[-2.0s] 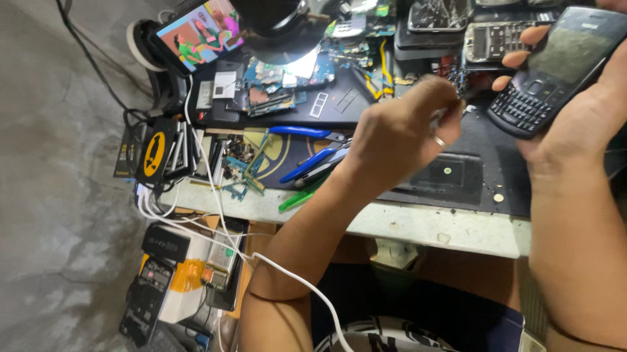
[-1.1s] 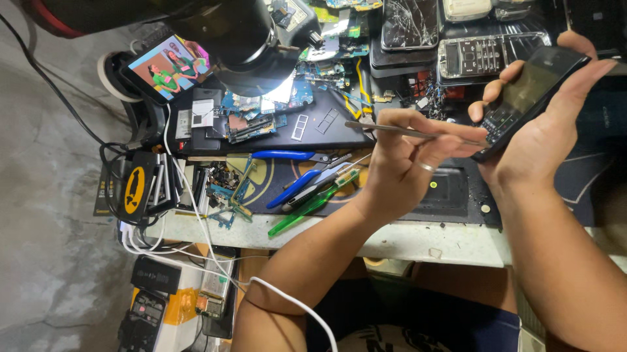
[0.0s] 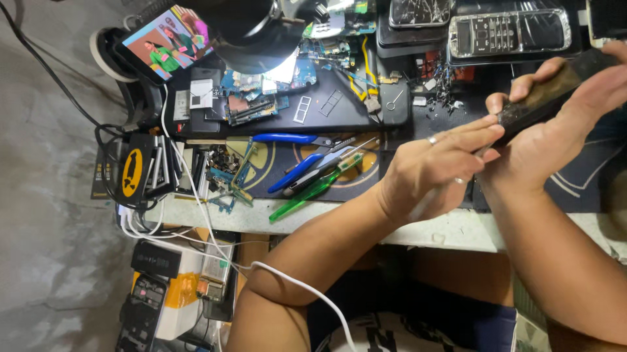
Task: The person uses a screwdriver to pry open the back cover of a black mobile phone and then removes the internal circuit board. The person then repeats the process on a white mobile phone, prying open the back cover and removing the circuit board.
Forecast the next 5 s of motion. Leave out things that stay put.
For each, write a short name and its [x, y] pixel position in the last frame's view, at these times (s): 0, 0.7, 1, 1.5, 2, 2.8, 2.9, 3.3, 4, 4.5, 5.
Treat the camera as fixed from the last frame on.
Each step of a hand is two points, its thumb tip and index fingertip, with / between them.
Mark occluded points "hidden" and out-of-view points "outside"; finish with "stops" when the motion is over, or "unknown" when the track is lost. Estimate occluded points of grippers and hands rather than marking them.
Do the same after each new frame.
black Nokia phone body: [549, 96] [509, 92] [499, 90] [530, 81] [529, 82] [530, 96] [527, 96] [513, 94] [549, 90] [524, 97] [521, 101]
black phone front cover with screen window: [547, 92] [506, 85] [494, 85] [528, 77] [527, 78] [525, 90] [525, 89] [511, 90] [547, 84] [520, 92] [516, 95]
flat metal pry tool: [446, 181] [397, 127] [388, 114] [398, 146] [411, 153] [412, 183] [412, 187] [400, 137] [439, 184] [400, 140] [416, 141]
left hand: [490, 158]/[472, 162] [440, 124]/[418, 117] [435, 121]/[411, 109] [448, 136]/[426, 132] [459, 136]/[434, 127] [460, 146]/[458, 160] [454, 141]/[451, 140] [436, 135]/[434, 129] [461, 145]/[460, 144] [442, 132]/[430, 124] [471, 154]/[462, 167]
right hand: [592, 106]/[584, 80] [471, 103]/[553, 53] [472, 105]/[543, 51] [519, 85]/[547, 67] [514, 81]/[546, 67] [515, 92]/[541, 88] [504, 97]/[539, 88] [492, 102]/[533, 85] [528, 88]/[564, 77] [534, 78]/[547, 59] [534, 83]/[532, 80]

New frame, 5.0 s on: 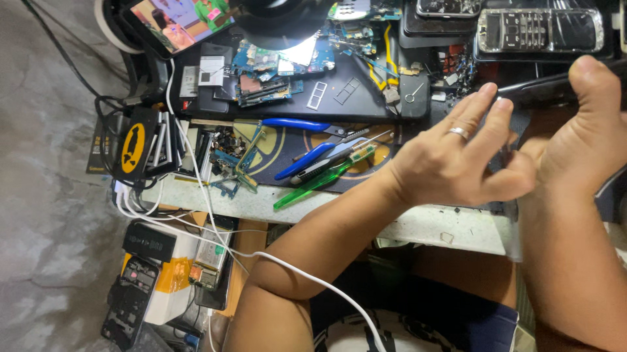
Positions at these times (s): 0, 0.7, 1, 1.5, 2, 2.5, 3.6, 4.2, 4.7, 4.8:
black Nokia phone body: [563, 89] [557, 83] [560, 81] [568, 85] [567, 88] [573, 91] [570, 88] [542, 86] [548, 83] [549, 85]
black phone front cover with screen window: [558, 83] [554, 75] [555, 72] [563, 77] [562, 80] [568, 83] [565, 81] [539, 79] hidden hidden
flat metal pry tool: [449, 124] [476, 126] [489, 127] [433, 154] [439, 168] [443, 167] [431, 150] [422, 102] [426, 92] [429, 90]
left hand: [510, 141]/[502, 153] [496, 130]/[496, 135] [491, 119]/[499, 121] [479, 120]/[490, 105] [480, 129]/[499, 116] [484, 131]/[501, 118] [480, 115]/[486, 108] [472, 113]/[464, 109] [482, 113]/[471, 108] [480, 111]/[471, 106]
right hand: [582, 71]/[578, 68] [577, 65]/[576, 62] [576, 64]/[584, 52] [580, 64]/[604, 44] [577, 68]/[596, 55] [581, 71]/[603, 61] [551, 80]/[592, 73] [535, 89]/[575, 66] [536, 79]/[598, 33] [539, 77]/[597, 33]

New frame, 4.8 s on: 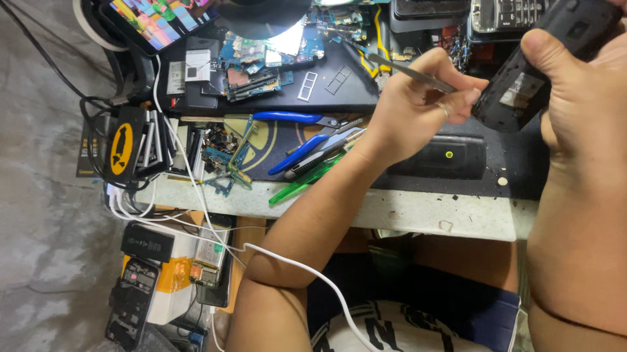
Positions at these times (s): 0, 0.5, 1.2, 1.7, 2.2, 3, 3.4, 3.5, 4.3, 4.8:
black Nokia phone body: [542, 66] [541, 70] [561, 63] [578, 62] [573, 68] [499, 81] [503, 81] [515, 71] [573, 45] [571, 49]
black phone front cover with screen window: hidden hidden [554, 56] [575, 56] [568, 57] [473, 54] [477, 43] [494, 48] [569, 39] [564, 39]
flat metal pry tool: [421, 75] [415, 72] [436, 87] [440, 115] [471, 155] [398, 73] [392, 77] [374, 89] [446, 153] [440, 129]
left hand: [473, 94]/[464, 91] [475, 94]/[464, 90] [492, 103]/[485, 102] [502, 110]/[496, 105] [500, 111]/[512, 94] [457, 75]/[448, 78] [455, 73]/[441, 73] [454, 75]/[441, 69] [498, 116]/[504, 102] [494, 105]/[491, 100]
right hand: [532, 58]/[590, 10] [535, 52]/[586, 11] [557, 45]/[598, 16] [616, 11]/[605, 52] outside/[614, 74] [457, 108]/[490, 50] [452, 103]/[499, 40] [469, 88]/[520, 29] [590, 40]/[617, 17] [592, 44]/[616, 18]

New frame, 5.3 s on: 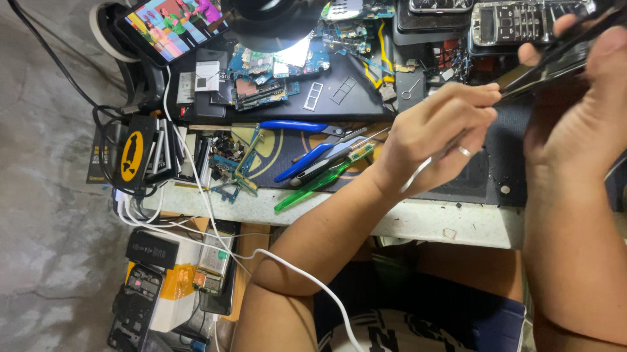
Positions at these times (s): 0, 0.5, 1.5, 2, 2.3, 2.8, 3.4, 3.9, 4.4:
black Nokia phone body: [560, 66] [569, 66] [561, 69] [510, 114] [495, 134] [593, 85] [595, 83] [598, 75] [616, 74]
black phone front cover with screen window: [549, 57] [560, 61] [437, 57] [447, 71] [452, 78] [461, 89] [462, 109] [443, 169] [459, 169]
black QWERTY keypad: hidden hidden hidden [502, 81] [470, 107] [438, 179] stops
flat metal pry tool: [436, 156] [440, 168] [420, 139] [442, 117] [456, 104] [478, 83] [491, 57] [458, 103] [475, 151]
left hand: [483, 123]/[484, 115] [483, 138]/[488, 125] [459, 109]/[461, 93] [444, 99]/[456, 79] [474, 109]/[464, 72] [449, 108]/[445, 96] [450, 67]/[466, 50] [420, 117]/[424, 111] [442, 186]/[465, 147]
right hand: [602, 60]/[590, 43] outside/[608, 51] outside/[607, 47] [535, 76]/[515, 34] [506, 72]/[480, 36] outside/[603, 38] outside/[613, 36] outside/[608, 43] outside/[619, 28]

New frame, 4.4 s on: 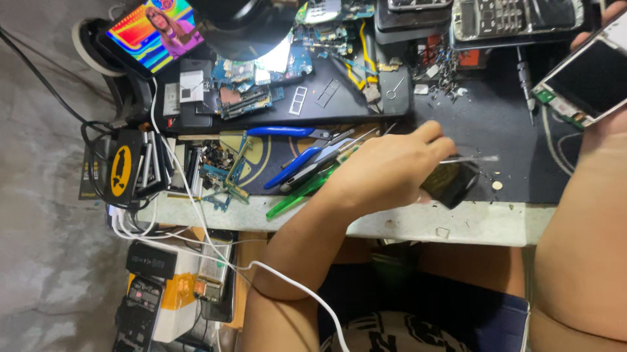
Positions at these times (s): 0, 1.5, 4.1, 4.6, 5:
black Nokia phone body: [596, 73] [514, 78] [563, 72] [549, 73] [536, 74]
black phone front cover with screen window: [441, 178] [431, 149] stops
flat metal pry tool: [456, 160] hidden [440, 126] stops
black-handled screwdriver: [305, 191] [305, 191] [305, 191] [305, 191] [319, 181]
left hand: [426, 196]/[445, 157] [430, 98]/[435, 93] [433, 108]/[439, 99] [314, 176]/[304, 176] [319, 184]/[314, 178]
right hand: outside/[595, 27] [602, 44]/[549, 31] [575, 49]/[567, 41] unknown

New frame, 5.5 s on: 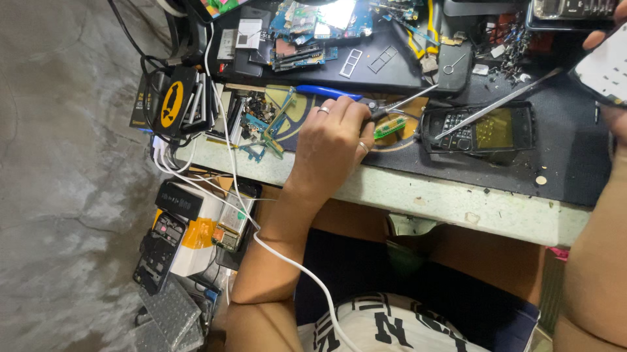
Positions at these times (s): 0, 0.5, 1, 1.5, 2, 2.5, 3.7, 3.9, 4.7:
black Nokia phone body: [605, 70] outside [619, 69] [625, 67] [624, 70] [625, 70] [619, 76] [623, 73] [626, 71]
black-handled screwdriver: [377, 115] outside [571, 11] [574, 19] [577, 22] [582, 21] [563, 12] [572, 11] [569, 13]
left hand: [372, 122]/[366, 116] [514, 15]/outside [520, 44]/[553, 24] [526, 53]/[561, 28] [533, 52]/[561, 32] [537, 55]/[576, 20] [519, 14]/outside [529, 19]/outside [521, 23]/outside
right hand: outside/[613, 40] outside outside/[594, 2] outside/[600, 2] outside outside/[607, 0] outside/[598, 3] outside/[600, 4] outside/[605, 9]

